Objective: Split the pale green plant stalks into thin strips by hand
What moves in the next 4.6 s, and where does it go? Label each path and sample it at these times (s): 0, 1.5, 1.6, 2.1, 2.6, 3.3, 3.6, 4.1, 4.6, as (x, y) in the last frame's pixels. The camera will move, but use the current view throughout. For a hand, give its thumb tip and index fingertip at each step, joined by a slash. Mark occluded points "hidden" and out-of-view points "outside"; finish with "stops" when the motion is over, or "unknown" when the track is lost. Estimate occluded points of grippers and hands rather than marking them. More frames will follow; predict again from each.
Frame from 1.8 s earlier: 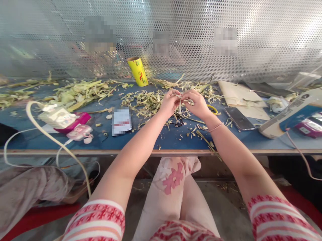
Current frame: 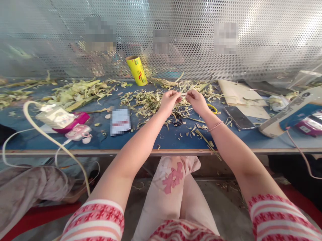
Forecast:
left hand: (182, 92)/(178, 95) (184, 92)/(182, 98) (183, 92)/(182, 97) (186, 93)/(183, 98) (181, 94)/(180, 94) (184, 95)/(185, 93) (183, 94)/(184, 93) (182, 94)/(183, 94) (183, 94)/(184, 96)

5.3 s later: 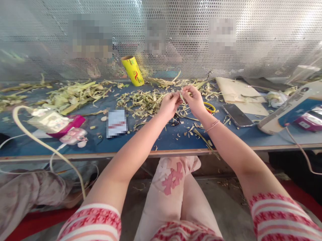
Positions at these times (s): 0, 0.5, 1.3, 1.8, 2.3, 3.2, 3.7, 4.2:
left hand: (180, 90)/(179, 96) (181, 95)/(181, 94) (175, 93)/(176, 96) (177, 94)/(174, 97) (181, 92)/(178, 95) (182, 95)/(180, 100) (186, 94)/(182, 96) (185, 93)/(182, 94)
right hand: (180, 90)/(181, 92) (179, 92)/(182, 94) (175, 96)/(182, 99) (173, 100)/(178, 103) (186, 86)/(189, 93) (181, 90)/(184, 94) (185, 87)/(187, 90) (182, 89)/(184, 94)

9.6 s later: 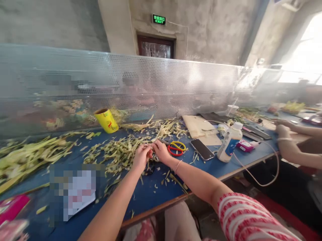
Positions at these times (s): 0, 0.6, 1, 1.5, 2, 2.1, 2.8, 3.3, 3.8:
right hand: (152, 144)/(154, 148) (152, 147)/(156, 150) (156, 145)/(158, 149) (155, 141)/(157, 145) (155, 139)/(157, 142) stops

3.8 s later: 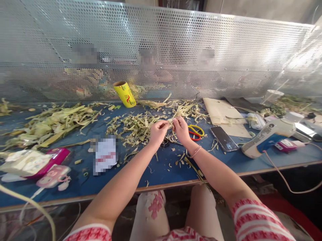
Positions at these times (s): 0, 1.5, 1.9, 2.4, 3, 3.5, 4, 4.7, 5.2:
left hand: (170, 124)/(170, 125) (165, 119)/(162, 126) (169, 125)/(167, 126) (169, 124)/(170, 125) (167, 121)/(167, 124) (164, 120)/(165, 126) (164, 119)/(163, 125) (166, 122)/(165, 127) (168, 122)/(165, 126)
right hand: (173, 118)/(174, 124) (166, 123)/(172, 128) (171, 119)/(175, 124) (171, 118)/(175, 124) (171, 119)/(174, 123) (168, 123)/(171, 127) (167, 127)/(169, 129) (166, 126)/(166, 127) (167, 127)/(166, 127)

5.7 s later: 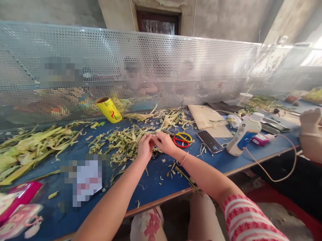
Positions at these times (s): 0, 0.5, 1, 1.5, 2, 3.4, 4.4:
right hand: (153, 138)/(156, 142) (155, 135)/(155, 137) (156, 136)/(154, 136) (156, 135)/(157, 137) (157, 134)/(159, 136) stops

